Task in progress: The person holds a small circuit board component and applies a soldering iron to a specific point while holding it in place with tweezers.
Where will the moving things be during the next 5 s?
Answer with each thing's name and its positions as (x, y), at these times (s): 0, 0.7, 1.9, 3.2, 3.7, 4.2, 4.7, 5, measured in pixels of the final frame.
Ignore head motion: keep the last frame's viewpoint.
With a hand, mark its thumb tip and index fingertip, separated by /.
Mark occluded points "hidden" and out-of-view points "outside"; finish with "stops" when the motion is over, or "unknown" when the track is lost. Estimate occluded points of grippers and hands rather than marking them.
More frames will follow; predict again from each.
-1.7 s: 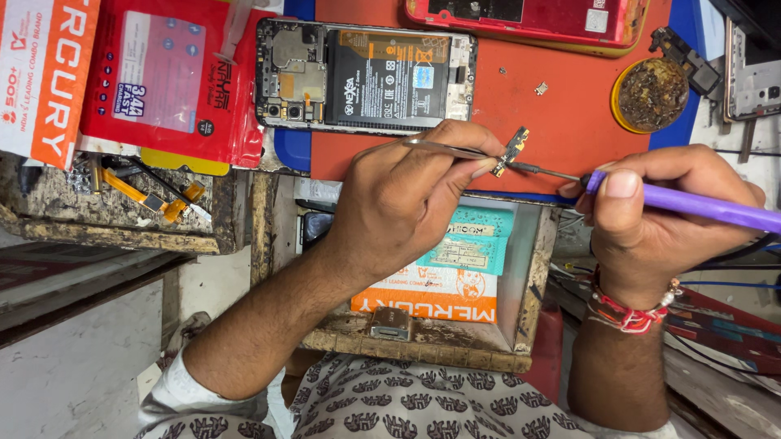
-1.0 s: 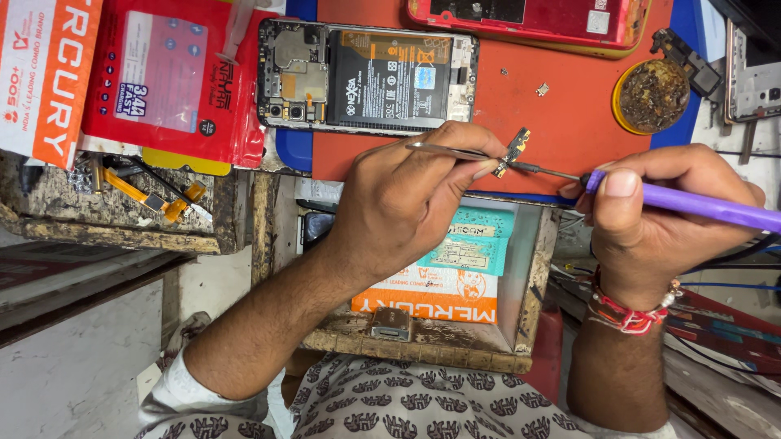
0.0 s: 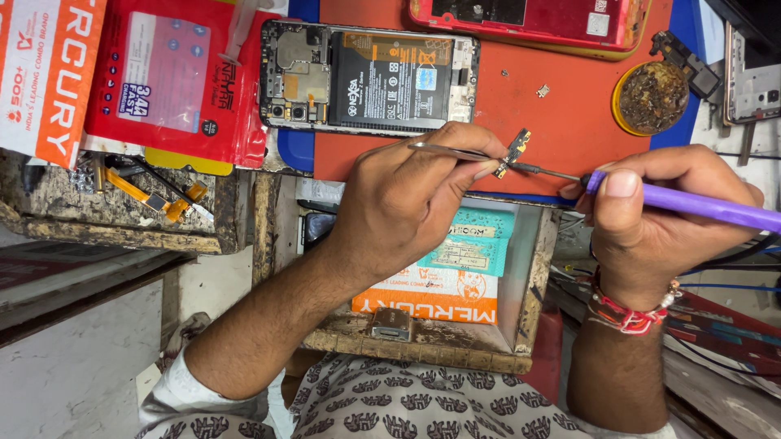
purple soldering iron: (665, 199) (664, 197) (727, 302) (629, 378) outside (672, 437) (618, 380) (595, 368)
metal tweezers: (455, 150) (455, 151) (441, 169) (458, 216) (516, 256) (458, 260) (440, 348) (429, 326)
small circuit board: (514, 152) (512, 152) (531, 163) (525, 156) stops
flat metal file: (744, 155) (744, 155) hidden (703, 254) (613, 290) (547, 284) (512, 285) (506, 283)
left hand: (484, 166)/(470, 163) (482, 165)/(468, 162) (496, 181)/(506, 163) (499, 257)/(508, 245) (551, 307)/(530, 288) (474, 301)/(451, 293) (427, 312)/(419, 313) (425, 304)/(430, 298)
right hand: (618, 165)/(616, 184) (619, 162)/(615, 184) (695, 253)/(724, 237) (633, 321)/(636, 327) (515, 395)/(561, 418) (656, 437)/(657, 382) (595, 346)/(602, 315) (569, 335)/(570, 315)

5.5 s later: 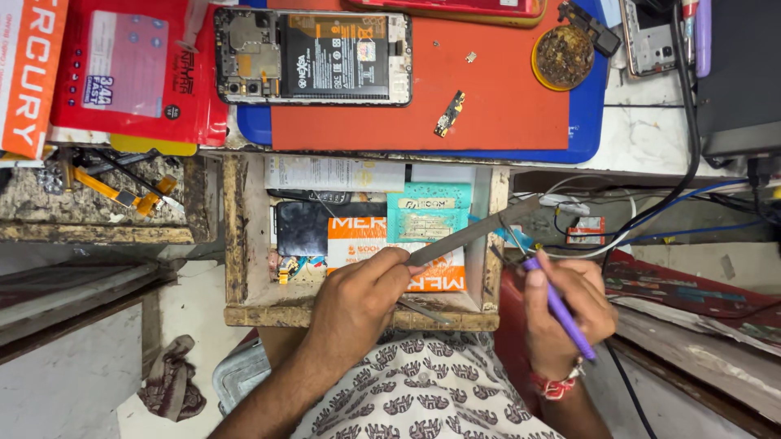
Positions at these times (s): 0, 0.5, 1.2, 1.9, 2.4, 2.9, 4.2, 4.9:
purple soldering iron: (549, 293) (517, 328) (516, 316) (543, 301) (501, 327) (560, 304) (593, 352) (672, 398)
metal tweezers: (415, 307) (418, 312) (423, 315) (422, 315) (430, 316) (429, 319) hidden hidden
flat metal file: (464, 237) (466, 235) (468, 235) (465, 237) (470, 236) (469, 237) (491, 244) (606, 184)
left hand: (399, 283)/(408, 272) (405, 283)/(403, 280) (406, 288)/(409, 277) (409, 285)/(409, 277) (408, 288)/(409, 279) (407, 288)/(407, 282) (461, 258)/(447, 270) (554, 239)/(536, 249)
right hand: (508, 279)/(510, 290) (507, 294)/(505, 285) (517, 278)/(525, 265) (506, 290)/(516, 273) (496, 303)/(490, 292) (537, 283)/(529, 272) (559, 359)/(573, 341) (652, 386)/(674, 361)

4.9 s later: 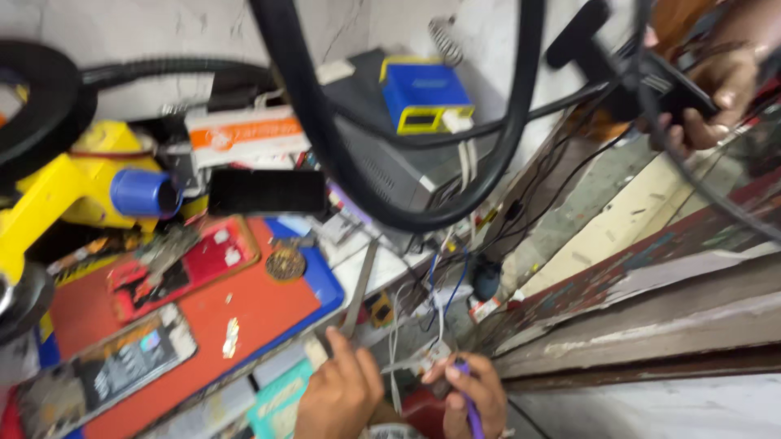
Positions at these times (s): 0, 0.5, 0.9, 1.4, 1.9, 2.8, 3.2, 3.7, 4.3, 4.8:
purple soldering iron: (467, 393) (464, 374) (455, 374) (456, 372) (419, 335) (456, 123) (480, 66) (478, 81) (502, 67) (485, 75)
metal tweezers: hidden hidden hidden hidden (243, 425) outside (197, 434) (194, 425) (201, 412) (205, 411)
flat metal file: (360, 293) (360, 289) (345, 266) (348, 271) (355, 266) stops
left hand: (347, 347)/(343, 361) (365, 356)/(364, 358) (357, 301)/(356, 295) (365, 309)/(351, 306) (263, 391)/(243, 379) (230, 395)/(215, 375) (229, 386)/(218, 370) (225, 385)/(217, 371) (234, 371)/(227, 356) (236, 374)/(229, 359)
right hand: (454, 395)/(452, 369) (444, 374)/(445, 349) (449, 372)/(447, 348) (462, 372)/(465, 343) (417, 329)/(421, 306) (480, 120)/(488, 94) (494, 57)/(503, 52) (503, 84)/(509, 47) (494, 81)/(499, 59) (502, 86)/(504, 73)

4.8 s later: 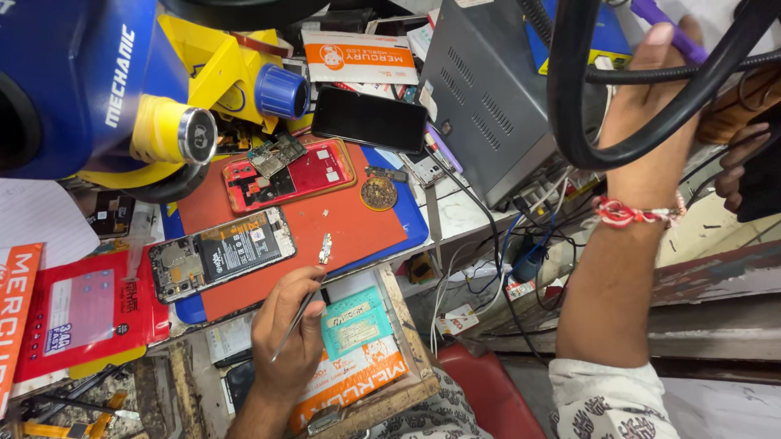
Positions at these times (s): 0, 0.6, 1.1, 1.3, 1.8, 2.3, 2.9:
purple soldering iron: (665, 27) (670, 15) (647, 15) (640, 33) stops
right hand: (656, 50)/(650, 39) (659, 28)/(636, 63) (650, 44)/(667, 29) (615, 59)/(713, 20) (616, 69)/(715, 30) (611, 106)/(702, 65) (714, 225)/outside

